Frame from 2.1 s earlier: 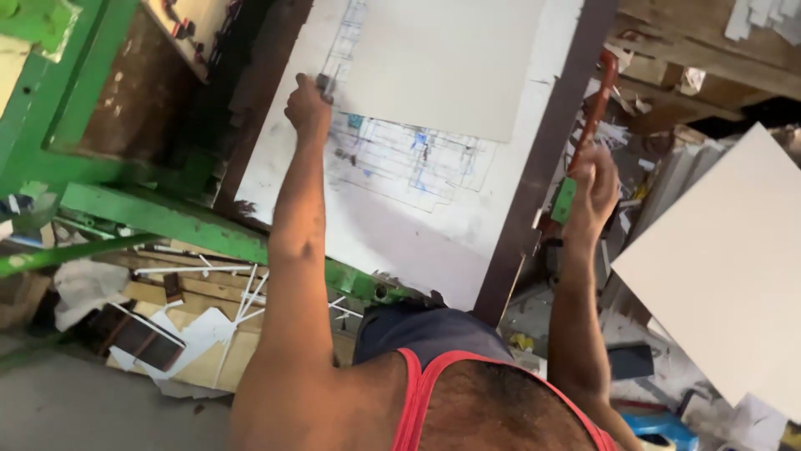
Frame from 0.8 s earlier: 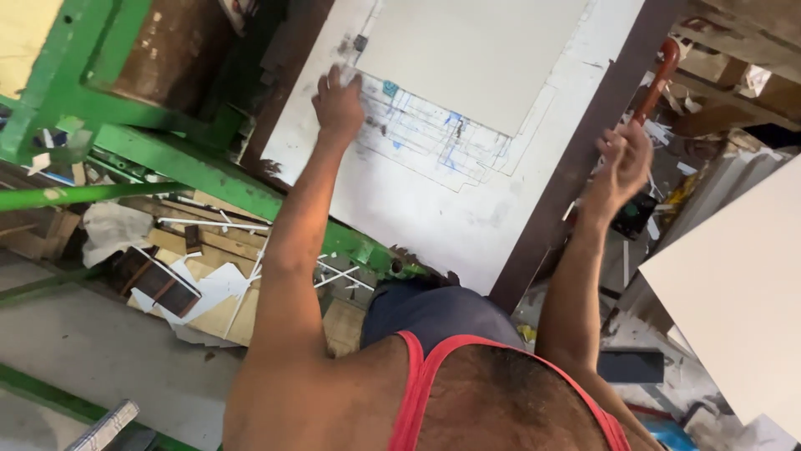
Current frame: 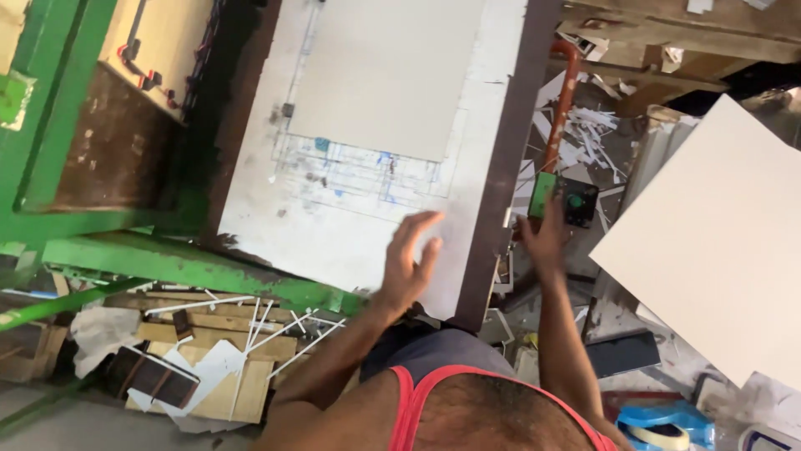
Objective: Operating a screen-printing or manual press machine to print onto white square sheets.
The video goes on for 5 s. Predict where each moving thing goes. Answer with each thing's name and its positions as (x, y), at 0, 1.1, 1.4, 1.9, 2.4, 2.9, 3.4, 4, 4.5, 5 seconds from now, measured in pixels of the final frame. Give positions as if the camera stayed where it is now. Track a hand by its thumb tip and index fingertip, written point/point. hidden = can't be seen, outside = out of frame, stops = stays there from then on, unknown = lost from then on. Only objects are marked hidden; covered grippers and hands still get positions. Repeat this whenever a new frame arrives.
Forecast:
white square sheet: (720, 238) (758, 233) (698, 229) (598, 181) (490, 88) (400, 64) (393, 55) stops
left hand: (437, 238)/(439, 216) (639, 255)/(632, 226) (573, 244)/(572, 231) (480, 273)/(484, 239) (366, 141)/(357, 115) (317, 108)/(318, 90) (407, 114)/(381, 55) (444, 227)/(420, 166) (505, 275)/(504, 223) (543, 313)/(558, 282)
right hand: (520, 219)/(550, 193) (713, 326)/(745, 332) (700, 333)/(726, 329) (670, 312)/(662, 290) (579, 180)/(580, 162) (453, 128)/(471, 107) (491, 151)/(589, 116) (543, 209)/(577, 190) (603, 189)/(662, 150) (592, 222)/(637, 199)

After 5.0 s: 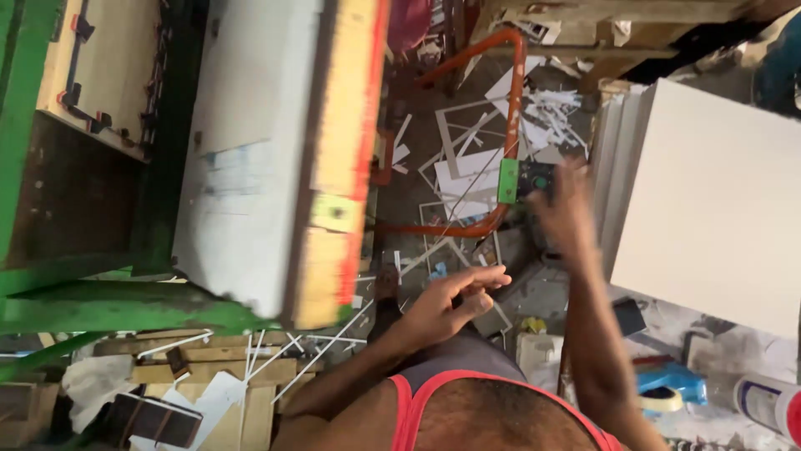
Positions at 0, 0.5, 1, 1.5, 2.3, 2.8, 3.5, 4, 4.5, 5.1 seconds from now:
white square sheet: (716, 207) (716, 207) (716, 207) outside (780, 189) (682, 172) (345, 66) (318, 75) (307, 71) (307, 71)
left hand: (490, 302)/(501, 267) (495, 233)/(496, 221) (596, 233)/(589, 214) (606, 249)/(607, 239) (612, 242)/(593, 209) (508, 198)/(507, 184) (267, 128)/(250, 122) (243, 135)/(211, 129) (394, 233)/(396, 226) (542, 286)/(551, 282)
right hand: (541, 195)/(576, 164) (692, 220)/(761, 212) (679, 231)/(719, 228) (630, 225)/(639, 210) (735, 266)/(778, 276) (620, 232)/(649, 202) (408, 109)/(428, 77) (485, 165)/(498, 148) (513, 191)/(538, 170) (589, 261)/(595, 240)

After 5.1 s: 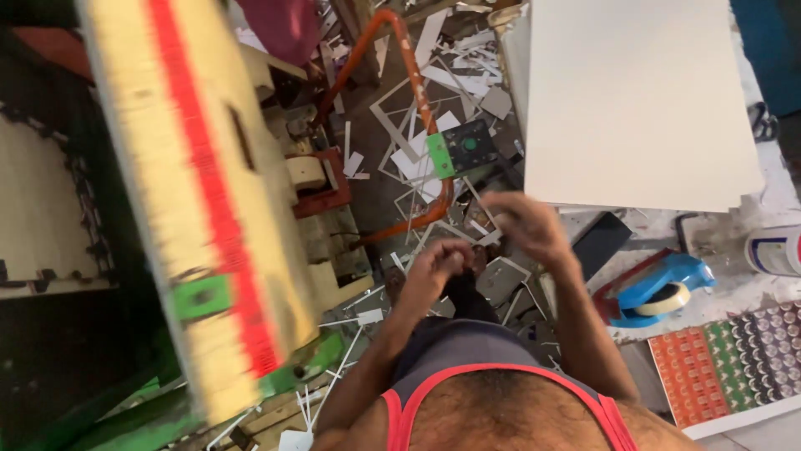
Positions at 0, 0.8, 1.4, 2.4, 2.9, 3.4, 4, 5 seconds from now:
white square sheet: (636, 100) (589, 87) (445, 124) (325, 90) (190, 69) (224, 129) (195, 165) (195, 165)
white square sheet: hidden (570, 112) (570, 112) (570, 112) (570, 112) (570, 112) (570, 112) (602, 108)
left hand: (462, 258)/(470, 250) (507, 193)/(492, 164) (327, 275)/(334, 252) (203, 252)/(205, 233) (73, 172)/(25, 150) (198, 217)/(174, 211) (188, 251)/(129, 259) (437, 217)/(446, 211)
right hand: (499, 215)/(493, 193) (634, 184)/(671, 167) (539, 222)/(546, 198) (414, 179)/(419, 168) (276, 35)/(272, 20) (333, 125)/(331, 97) (418, 172)/(439, 133) (519, 207)/(505, 174)

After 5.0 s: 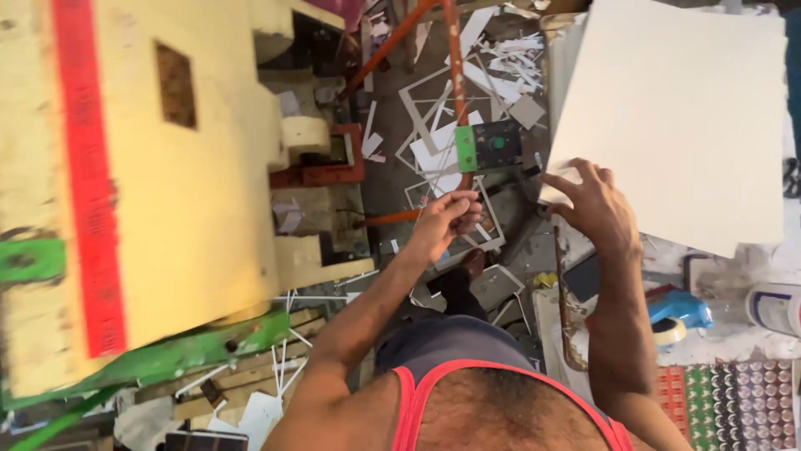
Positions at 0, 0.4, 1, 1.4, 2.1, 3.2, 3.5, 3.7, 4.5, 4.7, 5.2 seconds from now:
white square sheet: (663, 125) (658, 107) (549, 122) (430, 87) (212, 85) outside stops
white square sheet: hidden hidden (676, 120) (676, 120) (676, 120) (676, 120) (676, 120) (676, 120) (638, 118) (595, 132) (562, 158)
left hand: (466, 203)/(476, 199) (536, 184)/(547, 182) (429, 197)/(437, 187) (337, 224)/(332, 197) (244, 203)/(225, 180) (225, 192)/(208, 184) (350, 263)/(356, 249) (411, 279)/(420, 266) (530, 160)/(527, 151) (481, 155)/(482, 147) (373, 275)/(380, 248)
right hand: (551, 209)/(545, 174) (559, 203)/(550, 171) (615, 242)/(632, 231) (565, 222)/(564, 209) (432, 167)/(439, 161) (446, 158)/(467, 129) (448, 166)/(465, 135) (461, 187)/(468, 160) (653, 208)/(697, 206) (641, 224)/(662, 226) (572, 202)/(573, 188)

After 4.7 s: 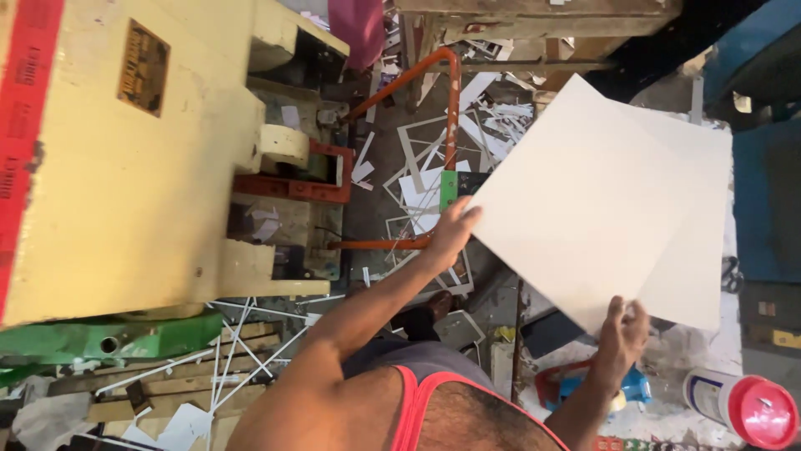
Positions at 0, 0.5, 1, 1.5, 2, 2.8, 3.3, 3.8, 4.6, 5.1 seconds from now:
white square sheet: (586, 207) (563, 234) (430, 102) (290, 113) (248, 103) (107, 126) stops
white square sheet: (695, 238) (695, 238) (695, 238) (695, 238) (695, 238) (695, 238) (695, 238) (626, 211) (519, 202) (366, 146)
left hand: (483, 210)/(484, 202) (379, 315)/(390, 291) (278, 261)/(285, 241) (215, 184)/(219, 174) (201, 162)/(162, 162) (340, 289)/(344, 277) (443, 321)/(449, 303) (526, 249)/(513, 228) (424, 231)/(418, 206) (267, 266)/(259, 230)
right hand: (617, 298)/(634, 303) (561, 270)/(563, 256) (499, 247)/(497, 236) (396, 210)/(411, 185) (425, 199)/(439, 179) (457, 215)/(470, 190) (586, 269)/(605, 250) (649, 299)/(690, 304) (604, 316)/(607, 308) (505, 251)/(531, 232)

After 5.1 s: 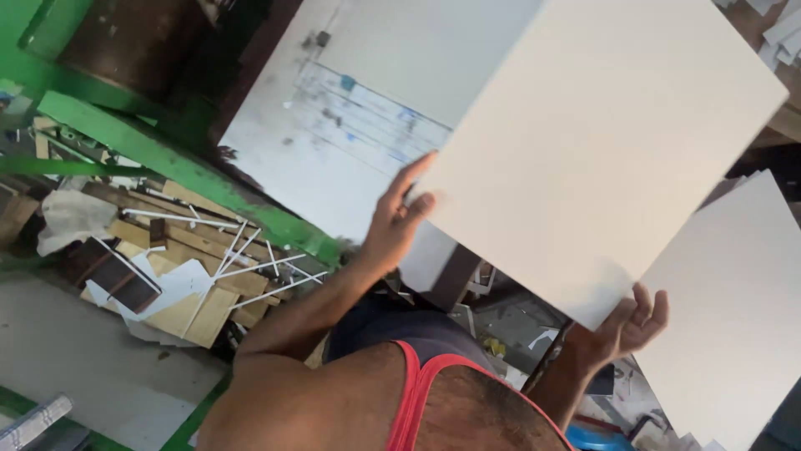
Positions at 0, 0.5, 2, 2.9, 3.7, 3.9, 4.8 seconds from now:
white square sheet: (601, 138) (499, 90) (433, 4) stops
white square sheet: (738, 313) (738, 313) (738, 313) (738, 313) (752, 316) (713, 305) (634, 144)
left hand: (433, 198)/(433, 158) (362, 126)/(356, 99) (410, 158)/(403, 137) (526, 309)/(551, 279) (612, 284)/(611, 251) (581, 250)/(581, 231) (416, 190)/(427, 161)
right hand: (627, 299)/(663, 296) (545, 229)/(590, 201) (540, 230)/(577, 222) (524, 278)/(537, 258) (678, 402)/(706, 413) (687, 427)/(690, 422) (618, 291)/(620, 269)

